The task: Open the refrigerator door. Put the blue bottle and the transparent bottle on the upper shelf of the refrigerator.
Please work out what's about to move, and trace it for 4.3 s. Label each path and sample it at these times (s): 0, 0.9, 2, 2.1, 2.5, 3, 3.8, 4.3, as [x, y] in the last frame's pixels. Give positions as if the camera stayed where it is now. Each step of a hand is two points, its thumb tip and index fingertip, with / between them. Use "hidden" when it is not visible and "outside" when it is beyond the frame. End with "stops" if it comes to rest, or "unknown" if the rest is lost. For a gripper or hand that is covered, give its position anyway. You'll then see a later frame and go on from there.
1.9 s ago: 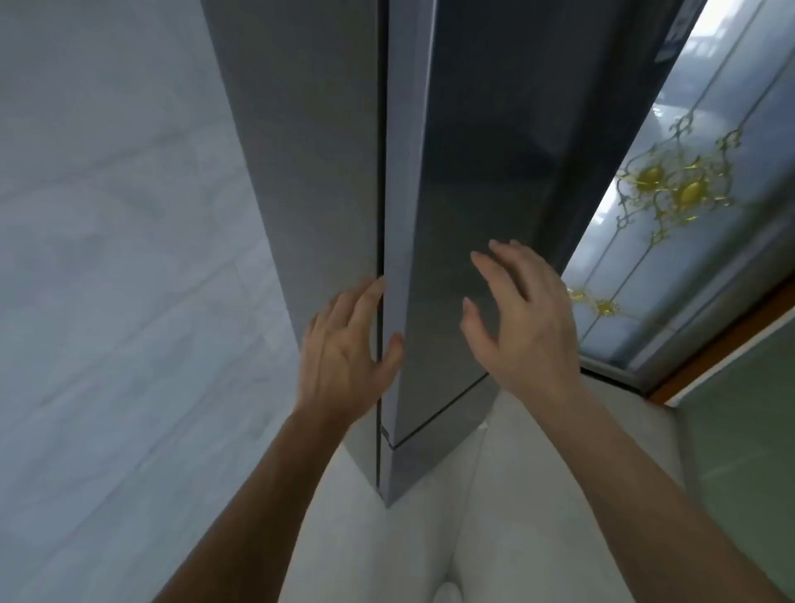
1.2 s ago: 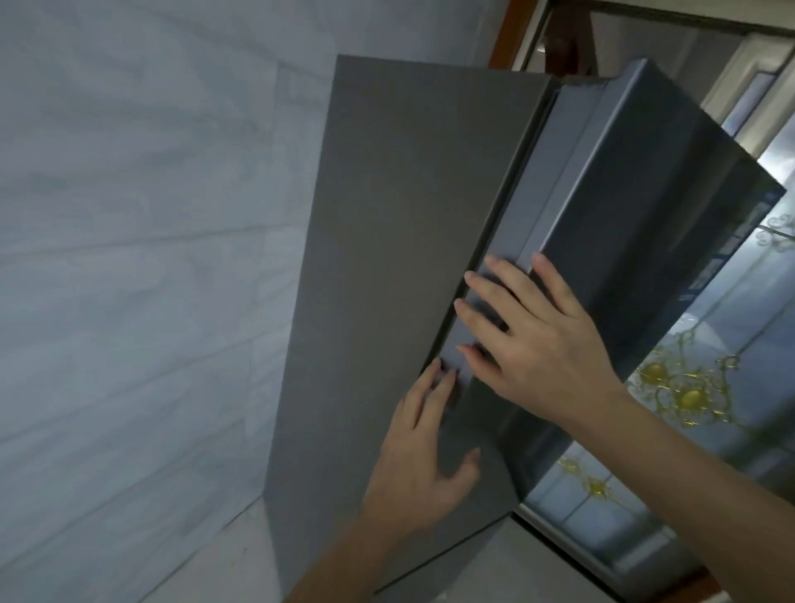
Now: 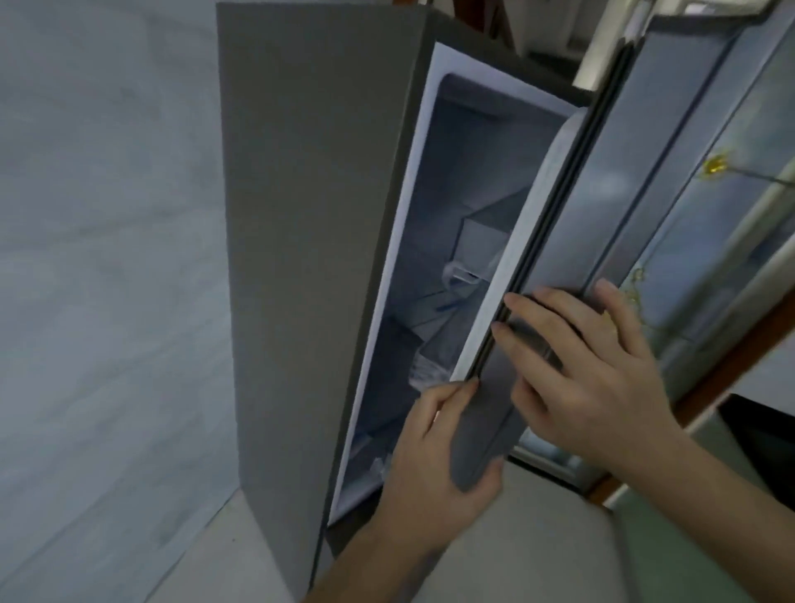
gray upper refrigerator door: [590, 236] [753, 351] [710, 276] stops
left hand: [500, 453]/[475, 381] [579, 423]/[621, 373] [639, 374]/[656, 340] [647, 373]/[659, 339] [658, 376]/[659, 340] [702, 423]/[724, 396] outside outside
right hand: [531, 353]/[512, 323] [672, 470]/[679, 421] [698, 394]/[706, 356] [700, 389]/[703, 352] [701, 387]/[702, 350] [750, 438]/[766, 408] outside outside

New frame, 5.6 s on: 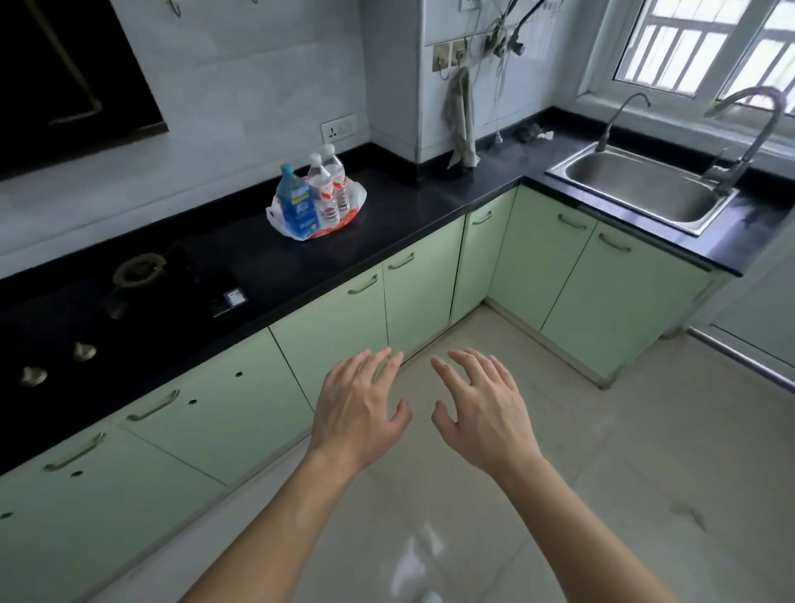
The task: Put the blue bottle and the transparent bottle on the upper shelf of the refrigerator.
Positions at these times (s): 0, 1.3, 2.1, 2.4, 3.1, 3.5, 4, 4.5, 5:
blue drink bottle: [296, 204] [296, 204] [296, 204] [296, 204] [295, 207] [295, 208] [284, 204] [281, 174] [287, 177]
clear water bottle with red label: [323, 194] [323, 194] [323, 194] [323, 194] [322, 190] [323, 192] [325, 178] [331, 161] [328, 160]
left hand: [403, 401]/[393, 359] [372, 211]/[365, 202] [333, 196]/[314, 194] [314, 204]/[293, 195] [308, 207]/[283, 192] [309, 206]/[287, 198] [297, 202]/[276, 194] [292, 158]/[272, 166] [300, 161]/[276, 166]
right hand: [442, 406]/[442, 366] [405, 214]/[405, 197] [356, 179]/[347, 170] [340, 181]/[334, 167] [313, 192]/[328, 178] [310, 193]/[326, 181] [310, 179]/[324, 170] [317, 149]/[326, 144] [311, 153]/[314, 146]

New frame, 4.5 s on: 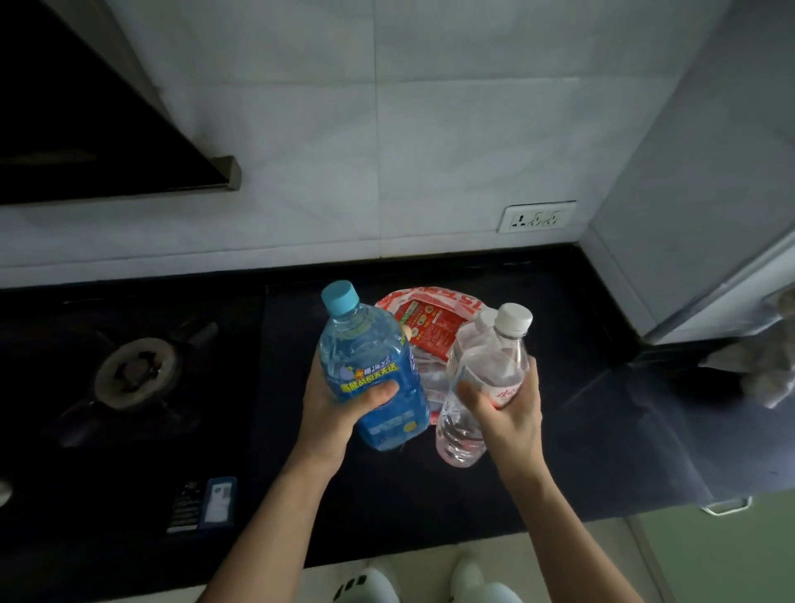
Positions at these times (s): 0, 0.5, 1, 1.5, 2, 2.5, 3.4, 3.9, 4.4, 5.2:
blue drink bottle: [371, 370] [376, 399] [323, 532] outside hidden hidden hidden hidden hidden hidden
clear water bottle with red label: [484, 387] [481, 392] [441, 427] outside outside hidden hidden hidden hidden hidden
left hand: [394, 388]/[363, 342] [406, 417]/[365, 365] [378, 534]/[295, 497] outside unknown
right hand: [460, 385]/[492, 343] [442, 395]/[461, 353] [405, 460]/[402, 393] outside outside unknown

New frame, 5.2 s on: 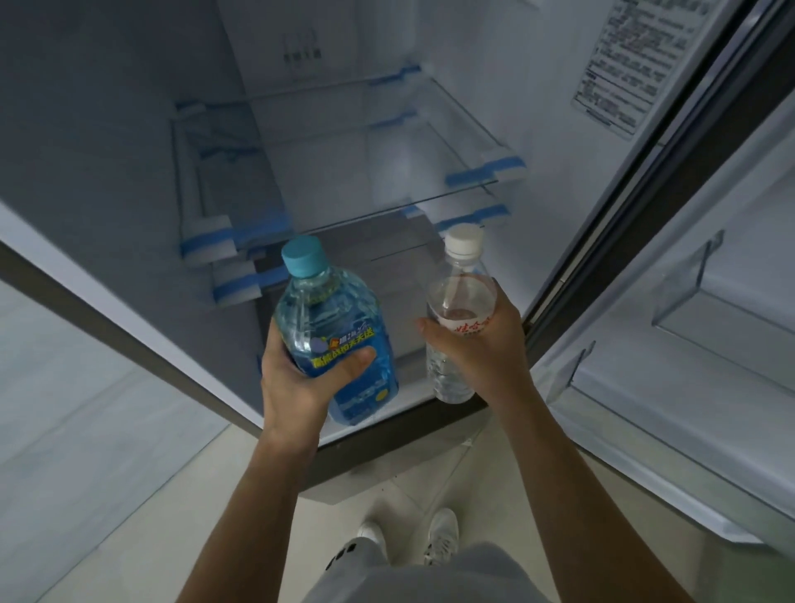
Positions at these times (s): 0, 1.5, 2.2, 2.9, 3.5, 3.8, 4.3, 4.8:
blue drink bottle: [335, 336] [289, 128] [290, 123] [255, 67] stops
clear water bottle with red label: [458, 317] [387, 75] [386, 86] [325, 43] stops
left hand: [367, 361]/[324, 313] [321, 117]/[281, 90] [337, 190]/[269, 138] [299, 129]/[258, 109] [307, 138]/[268, 109] [351, 257]/[325, 204] [416, 333]/[403, 287] [486, 390]/[487, 339]
right hand: [416, 322]/[450, 285] [344, 70]/[375, 39] [372, 185]/[391, 153] [319, 128]/[347, 118] [353, 153]/[363, 116] [388, 228]/[397, 181] [442, 324]/[458, 286] [527, 393]/[552, 357]

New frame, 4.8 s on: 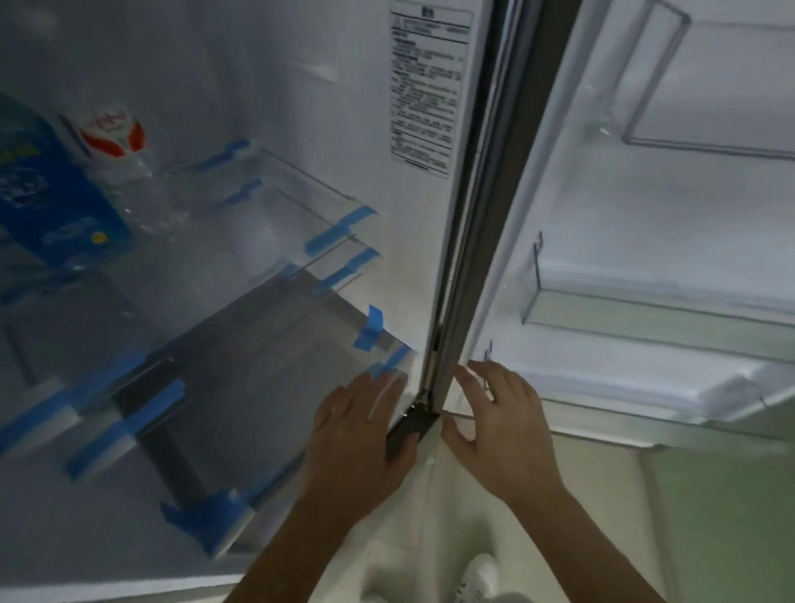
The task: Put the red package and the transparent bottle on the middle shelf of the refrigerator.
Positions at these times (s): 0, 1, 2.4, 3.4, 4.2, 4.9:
left hand: [413, 435]/[397, 385] outside unknown
right hand: [450, 418]/[458, 374] outside unknown

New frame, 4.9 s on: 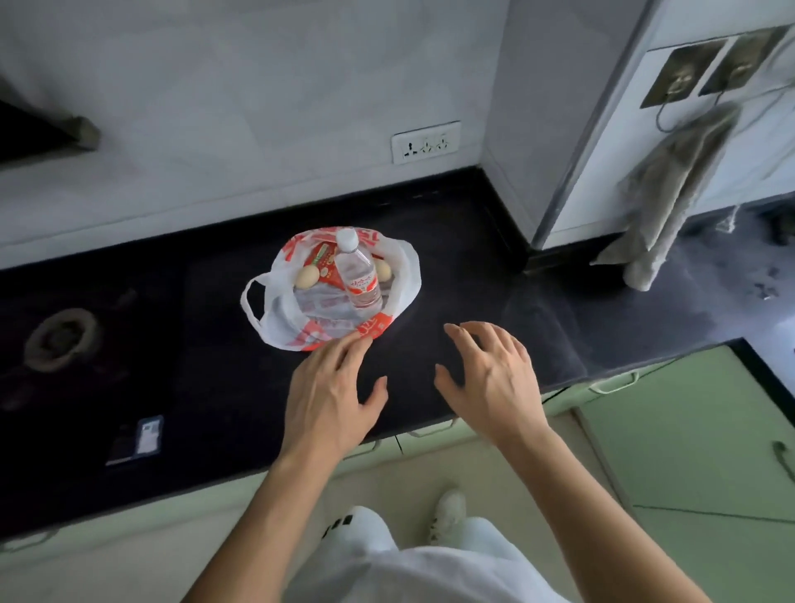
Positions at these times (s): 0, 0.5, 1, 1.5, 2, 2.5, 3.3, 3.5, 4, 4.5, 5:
clear water bottle with red label: [356, 274] [356, 274] [356, 274] [358, 271] [357, 271] [359, 273] [388, 291] [410, 291] [413, 278] [355, 267] [285, 338]
red food package: [325, 264] [325, 264] [325, 264] [325, 264] [340, 254] [339, 256] [318, 286] [317, 288] [311, 310] [261, 321] [202, 454]
left hand: [381, 380]/[367, 340] [322, 374]/[305, 341] [317, 320]/[310, 307] [328, 279]/[329, 279] [344, 262]/[347, 267] [342, 256]/[343, 258] [308, 298]/[316, 288] [293, 300]/[310, 280] [299, 306]/[309, 290] [264, 314]/[256, 305] [201, 448]/[188, 447]
right hand: [444, 369]/[455, 334] [393, 347]/[402, 312] [355, 323]/[379, 286] [339, 295]/[367, 264] [332, 291]/[358, 263] [334, 295]/[354, 265] [357, 311]/[384, 286] [380, 317]/[406, 290] [376, 299]/[408, 270] [321, 302]/[337, 262] [273, 395]/[277, 352]

